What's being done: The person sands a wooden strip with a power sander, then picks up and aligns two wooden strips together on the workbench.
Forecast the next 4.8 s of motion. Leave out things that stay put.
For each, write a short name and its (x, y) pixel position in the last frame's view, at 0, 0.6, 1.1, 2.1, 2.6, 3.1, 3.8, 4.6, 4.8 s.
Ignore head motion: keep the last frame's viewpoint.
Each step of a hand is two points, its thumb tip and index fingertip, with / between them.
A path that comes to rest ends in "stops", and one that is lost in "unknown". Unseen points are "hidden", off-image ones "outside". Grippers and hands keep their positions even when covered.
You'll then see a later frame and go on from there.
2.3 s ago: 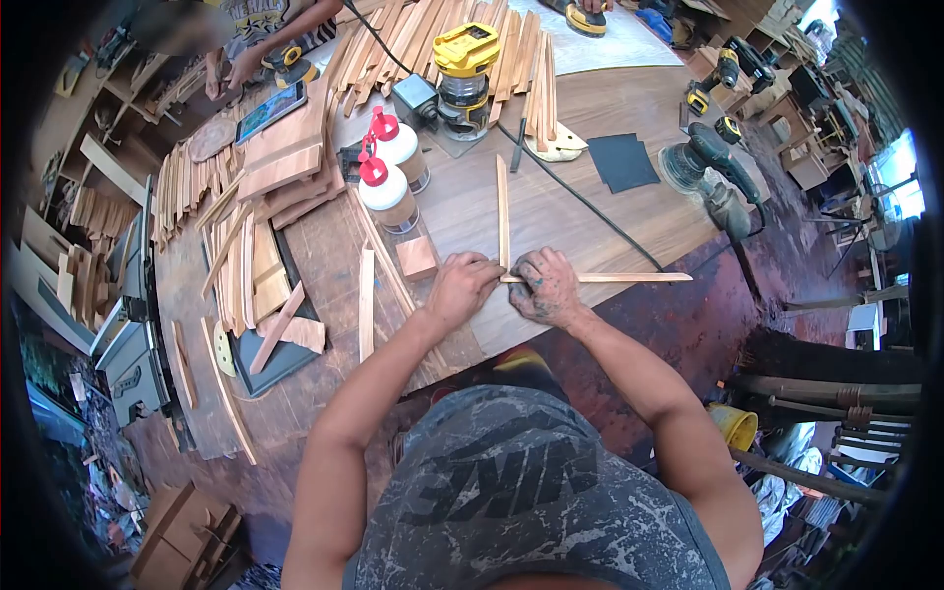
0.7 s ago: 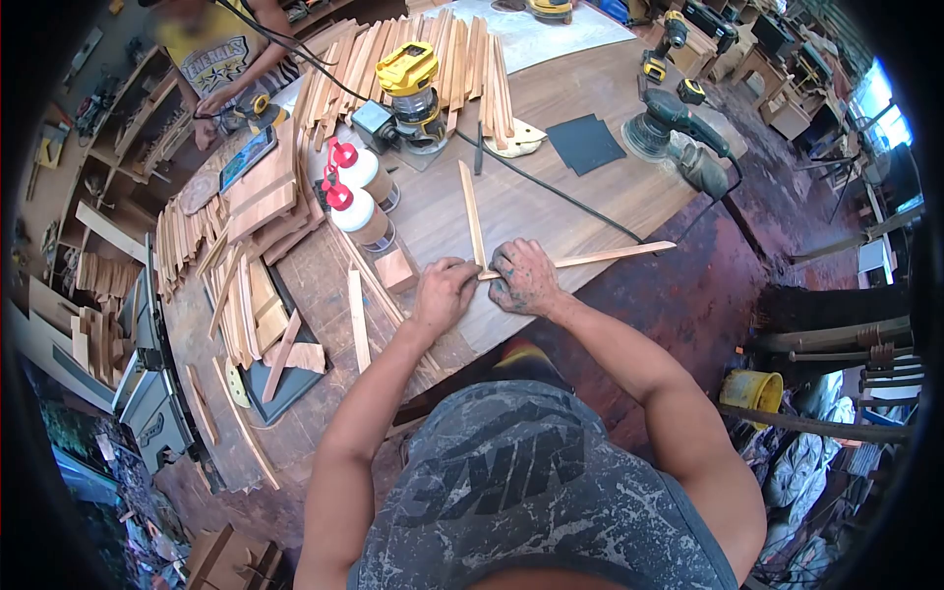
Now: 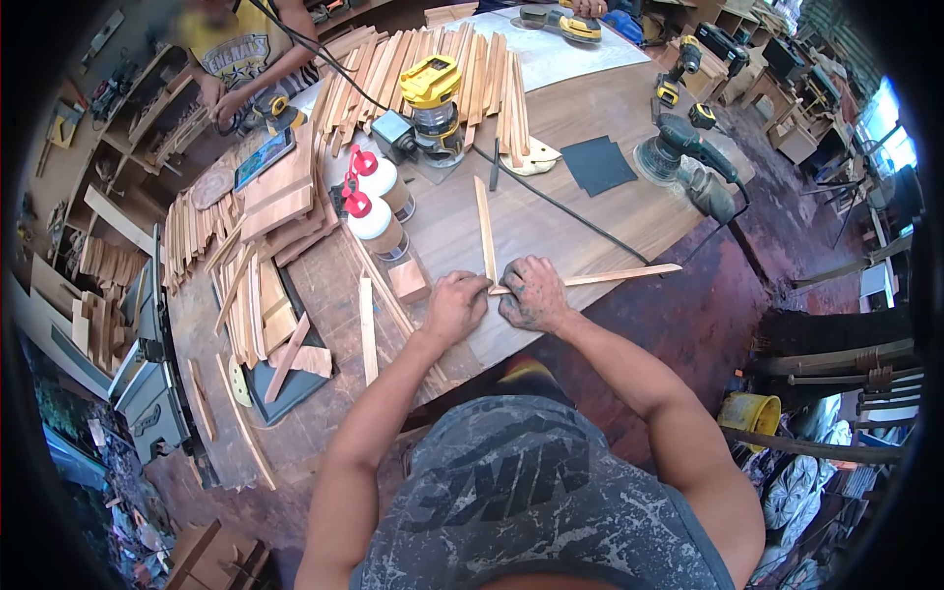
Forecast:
short mitered wooden strip: (485, 232) (476, 218) (483, 267) (487, 283) (483, 276) (479, 267) (465, 270) (467, 280) (458, 273)
left hand: (487, 298)/(486, 281) (481, 284)/(478, 275) (487, 334)/(475, 311) (482, 361)/(466, 334) (481, 358)/(463, 333) (478, 356)/(460, 330) (478, 359)/(455, 319) (474, 360)/(449, 329) (481, 360)/(449, 316)

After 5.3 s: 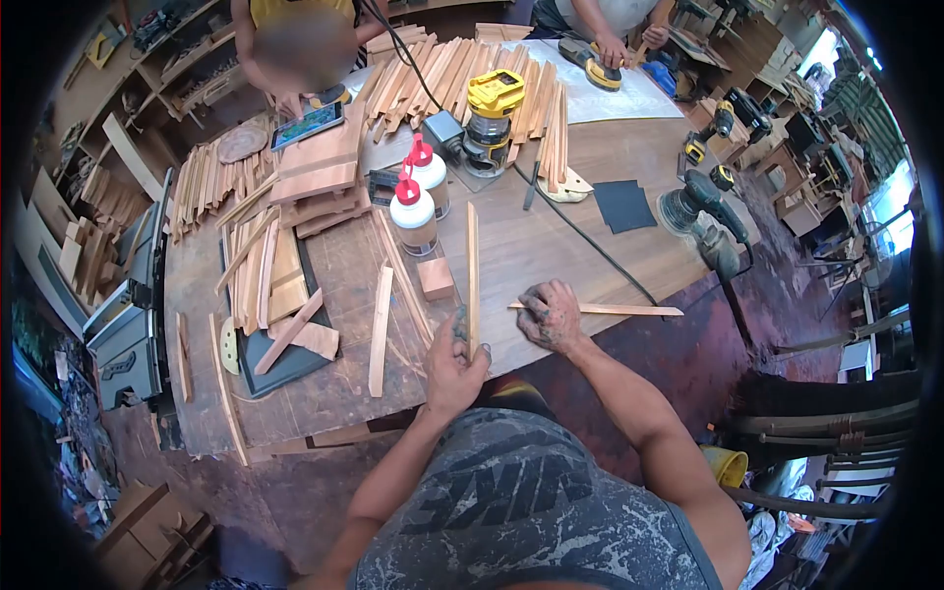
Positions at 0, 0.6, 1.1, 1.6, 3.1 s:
short mitered wooden strip: (474, 280) (493, 287) (525, 266) (532, 261) (511, 276)
left hand: (482, 352)/(459, 313) (489, 336)/(477, 309) (496, 307)/(493, 290) (499, 311)/(495, 300) (508, 336)/(513, 327)
right hand: (525, 316)/(523, 300) (526, 315)/(529, 303) (524, 318)/(527, 305) (523, 318)/(523, 303) (532, 350)/(525, 332)

